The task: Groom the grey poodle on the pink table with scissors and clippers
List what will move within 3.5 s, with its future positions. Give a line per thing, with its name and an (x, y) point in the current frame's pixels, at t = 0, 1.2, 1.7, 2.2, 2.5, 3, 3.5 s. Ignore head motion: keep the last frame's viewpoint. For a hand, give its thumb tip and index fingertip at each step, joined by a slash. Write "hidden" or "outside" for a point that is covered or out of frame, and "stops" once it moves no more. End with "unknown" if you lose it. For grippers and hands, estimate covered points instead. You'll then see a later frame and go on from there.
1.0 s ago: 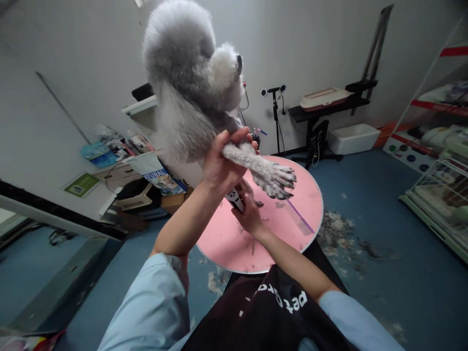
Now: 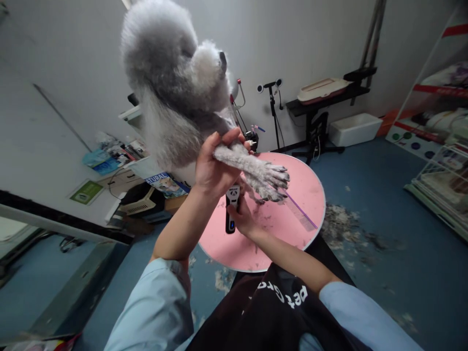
grey poodle: (197, 117) (211, 113) (206, 115) (208, 116) (208, 115) (204, 113) (208, 111)
black and white clippers: (232, 208) (220, 211) (221, 203) (219, 200) (219, 201) (258, 195) (248, 181)
left hand: (215, 128)/(237, 125) (214, 127)/(235, 130) (192, 123)/(215, 126) (195, 122)/(217, 125) (194, 121)/(217, 124) (194, 121)/(215, 123) (199, 117)/(220, 119)
right hand: (227, 208)/(227, 201) (223, 203)/(223, 195) (226, 208)/(224, 200) (225, 204)/(223, 194) (227, 205)/(222, 195) (250, 193)/(246, 186) (248, 185)/(242, 175)

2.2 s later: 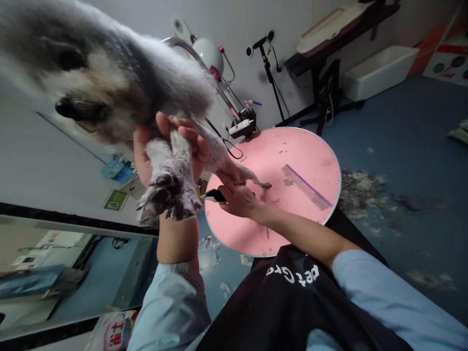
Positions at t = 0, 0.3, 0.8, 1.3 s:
black and white clippers: (215, 196) (216, 196) (256, 184) (242, 170)
right hand: (222, 199)/(219, 189) (225, 199)/(218, 190) (246, 184)/(241, 175) (242, 176)/(234, 165)

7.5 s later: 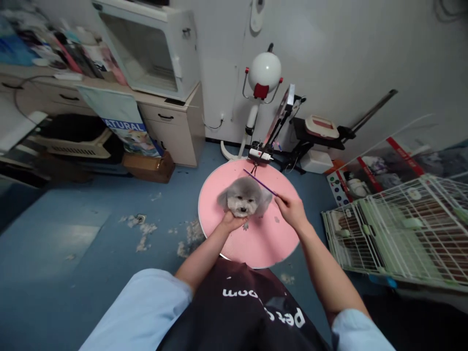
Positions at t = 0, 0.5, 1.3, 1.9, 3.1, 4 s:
grey poodle: (246, 198) (241, 199) (241, 205) (249, 214) (246, 214) (254, 219)
purple comb: (262, 185) (251, 170) (249, 190) hidden (260, 185) (289, 220)
left hand: (239, 202)/(245, 202) (234, 201)/(240, 201) (234, 205)/(241, 203) (246, 217)/(249, 216) (241, 219)/(246, 215) (249, 222)/(254, 220)
right hand: (276, 199)/(271, 194) (262, 188)/(260, 193) (264, 196)/(267, 202) unknown

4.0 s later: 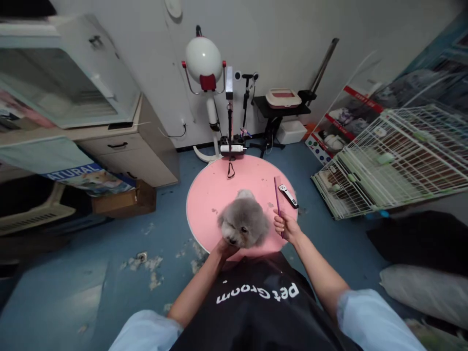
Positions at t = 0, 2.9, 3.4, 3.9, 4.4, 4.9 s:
purple comb: (278, 205) (275, 251) stops
curved steel scissors: hidden (247, 270) (246, 258) (246, 250) (252, 236) (253, 233)
left hand: (238, 226)/(243, 222) (233, 225)/(238, 224) (236, 224)/(244, 223) (236, 225)/(239, 225) (233, 226)/(234, 225) (231, 226)/(233, 225)
right hand: (271, 217)/(273, 222) (227, 293)/(235, 279) (229, 275)/(234, 265) (237, 268)/(241, 257) (249, 256)/(250, 247) (250, 254)/(251, 244)

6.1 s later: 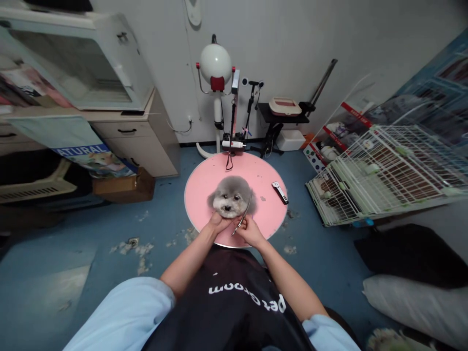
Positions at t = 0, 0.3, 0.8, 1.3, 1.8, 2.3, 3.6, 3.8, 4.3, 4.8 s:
purple comb: (259, 223) (259, 223) (259, 223) (246, 224) (246, 187) (222, 184) (242, 228) stops
curved steel scissors: (244, 214) (245, 214) (258, 222) hidden hidden hidden (268, 217) (262, 212) (256, 209) (258, 211)
left hand: (227, 204)/(232, 199) (227, 204)/(231, 200) (232, 204)/(236, 200) (235, 199)/(240, 199) (235, 204)/(240, 202) (227, 203)/(232, 200) (232, 204)/(236, 200) stops
right hand: (235, 230)/(238, 221) (240, 229)/(241, 220) (249, 228)/(251, 231) (244, 233)/(245, 237) (271, 200)/(271, 204) (250, 184)/(263, 190) (256, 224)/(261, 227) (258, 229)/(259, 222) (256, 228)/(258, 223) (257, 230)/(256, 224)

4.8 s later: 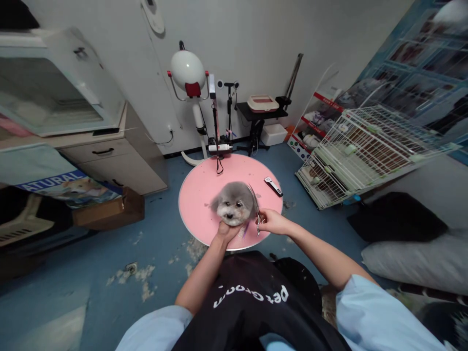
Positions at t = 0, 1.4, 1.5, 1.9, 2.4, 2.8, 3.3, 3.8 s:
grey poodle: (235, 203) (232, 205) (232, 205) (230, 203) (225, 204) (222, 205) (224, 204) (227, 205)
curved steel scissors: (257, 210) (255, 198) (256, 198) (255, 196) (242, 219) (237, 219) (245, 216) (244, 216)
left hand: (232, 209)/(236, 205) (230, 211)/(233, 207) (228, 211)/(233, 207) (227, 210)/(234, 205) (226, 212)/(233, 206) (220, 214)/(229, 206) (223, 210)/(227, 208) (226, 212)/(232, 208)
right hand: (260, 228)/(258, 222) (268, 213)/(260, 207) (268, 213)/(259, 208) (266, 213)/(261, 209) (252, 228)/(242, 229) (245, 231)/(237, 230) (260, 229)/(246, 228) (258, 229)/(246, 228)

